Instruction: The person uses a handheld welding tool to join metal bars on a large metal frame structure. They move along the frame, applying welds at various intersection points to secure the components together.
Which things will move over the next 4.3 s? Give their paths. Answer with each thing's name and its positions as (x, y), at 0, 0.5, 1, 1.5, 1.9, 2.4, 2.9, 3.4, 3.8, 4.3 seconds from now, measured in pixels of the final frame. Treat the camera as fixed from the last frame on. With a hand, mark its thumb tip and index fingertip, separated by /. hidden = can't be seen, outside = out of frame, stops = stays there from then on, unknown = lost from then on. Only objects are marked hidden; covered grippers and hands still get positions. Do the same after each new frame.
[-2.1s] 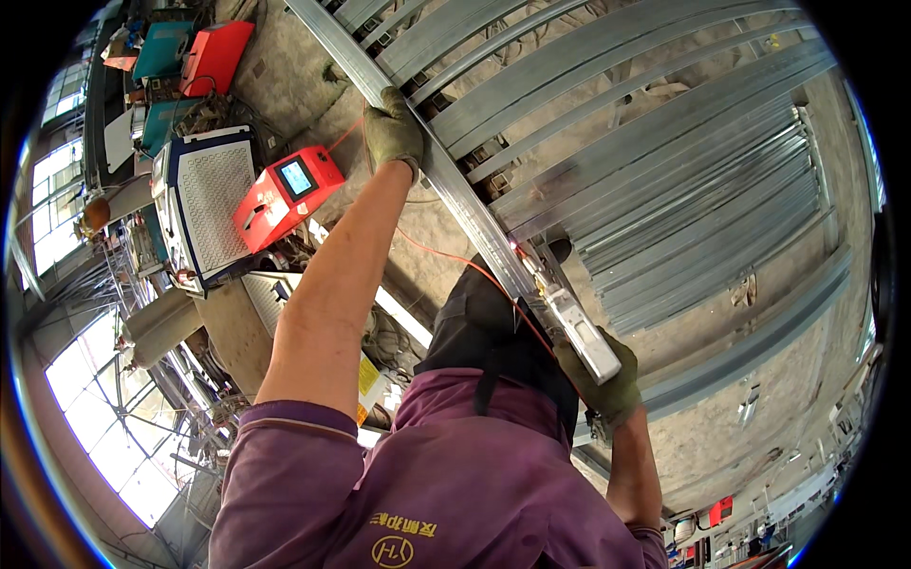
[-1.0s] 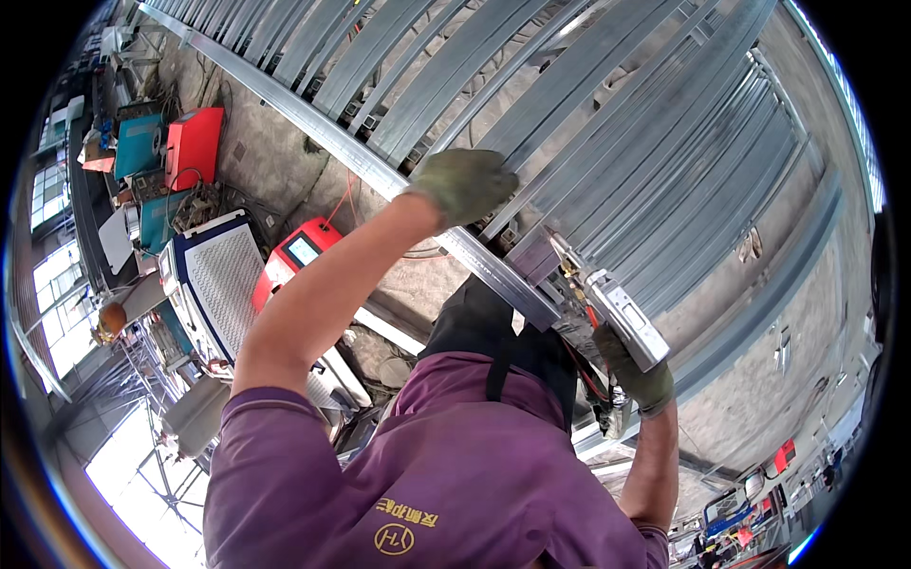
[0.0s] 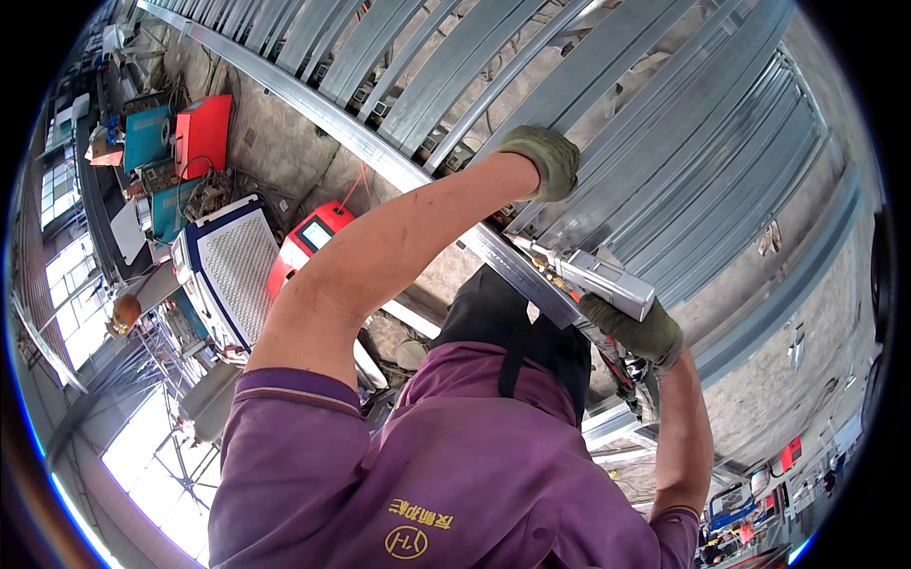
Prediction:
silver handheld welding gun: (598, 280) (598, 279) (598, 282) (599, 284) (601, 286) (604, 290) (613, 311) (607, 301) (576, 263) (557, 236)
left hand: (571, 179)/(549, 171) (574, 182)/(551, 171) (576, 179)/(549, 173) (575, 179)/(550, 170) (572, 177)/(551, 169) (572, 180)/(550, 169) (571, 171)/(550, 164) (523, 136)/(500, 125) stops
right hand: (586, 310)/(584, 285) (586, 309)/(583, 284) (585, 310)/(583, 286) (587, 312)/(585, 288) (588, 314)/(587, 293) (590, 315)/(588, 297) (596, 340)/(597, 320) (586, 332)/(589, 316) (558, 298)/(559, 272) (540, 268)/(542, 243)

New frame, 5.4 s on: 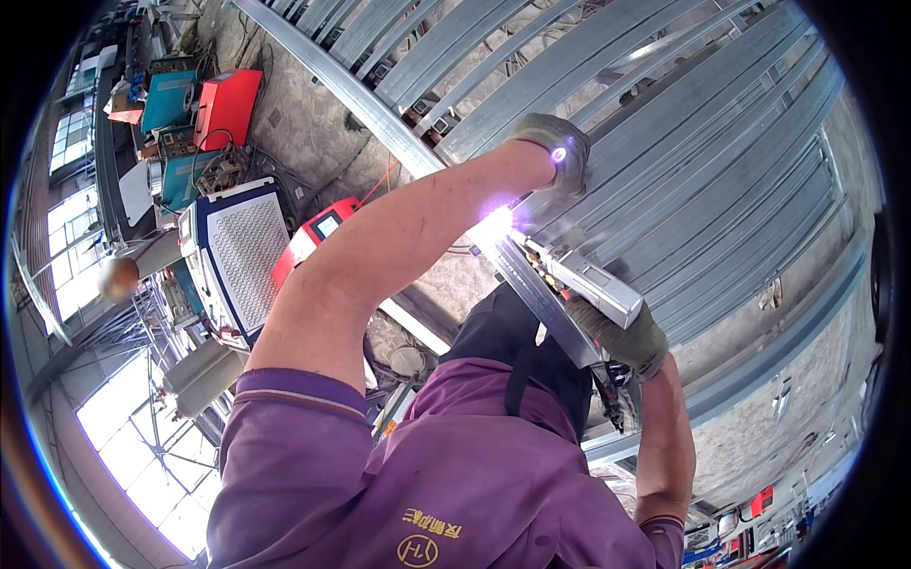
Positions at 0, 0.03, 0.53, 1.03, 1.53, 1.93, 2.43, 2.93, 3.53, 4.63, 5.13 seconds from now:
silver handheld welding gun: (589, 284) (589, 285) (590, 287) (591, 288) (593, 288) (595, 290) (598, 292) (600, 294) (602, 298) (608, 306) (609, 308)
left hand: (584, 181)/(562, 167) (583, 182)/(562, 167) (582, 190)/(562, 165) (588, 184)/(558, 171) (458, 103)/(437, 80) (418, 122)/(382, 98) stops
right hand: (572, 314)/(575, 287) (572, 314)/(575, 286) (571, 317)/(576, 292) (574, 315)/(576, 291) (576, 317)/(575, 295) (580, 318)/(579, 290) (582, 321)/(580, 293) (584, 322)/(582, 294) (586, 325)/(583, 298) (591, 332)/(589, 304) (593, 331)/(589, 305)

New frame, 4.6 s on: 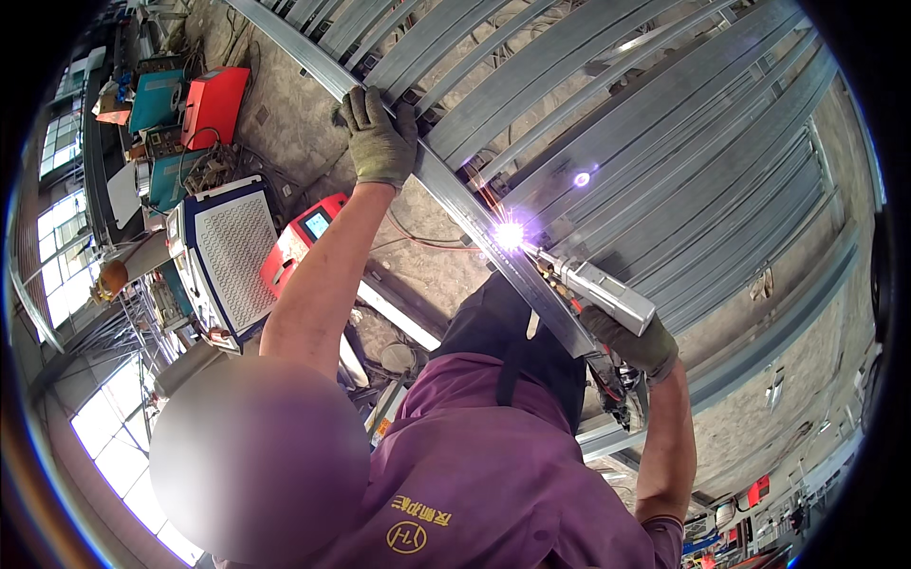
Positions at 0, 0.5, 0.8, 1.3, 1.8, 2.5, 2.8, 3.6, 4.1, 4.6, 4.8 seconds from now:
silver handheld welding gun: (604, 294) (605, 296) (606, 297) (607, 301) (609, 304) (617, 317) (591, 289) (567, 250) stops
left hand: (410, 111)/(372, 88) (409, 111)/(372, 89) (409, 110)/(373, 89) (408, 110)/(375, 89) (408, 109)/(370, 88) (465, 105)/(449, 103) (536, 136)/(512, 134) (536, 141)/(524, 137) (536, 141)/(526, 137) (538, 142)/(526, 138) (529, 142)/(530, 138)
right hand: (587, 321)/(584, 293) (590, 320)/(584, 294) (592, 323)/(586, 297) (594, 327)/(589, 302) (595, 329)/(592, 304) (598, 344)/(600, 327) (565, 317)/(568, 295) (549, 285)/(550, 256) stops

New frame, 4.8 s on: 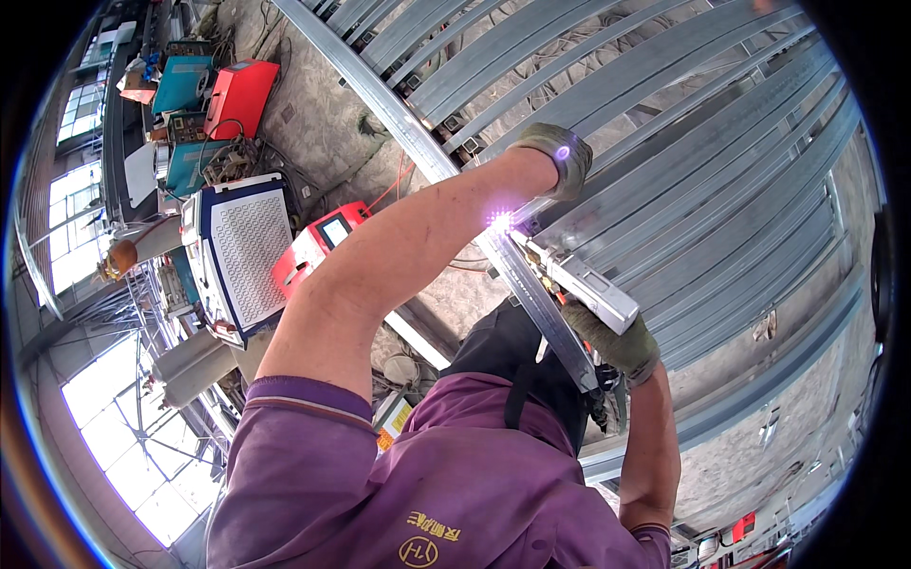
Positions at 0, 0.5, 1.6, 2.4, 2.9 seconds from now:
silver handheld welding gun: (587, 290) (589, 292) (600, 314) (627, 391) (580, 337)
left hand: (561, 180)/(562, 175) (561, 180)/(561, 176) (565, 180)/(553, 176) (454, 165)/(437, 160) (542, 135)/(520, 122)
right hand: (568, 321)/(569, 296) (571, 325)/(572, 297) (580, 339)/(585, 317) (602, 405)/(608, 395) (554, 358)/(566, 342)

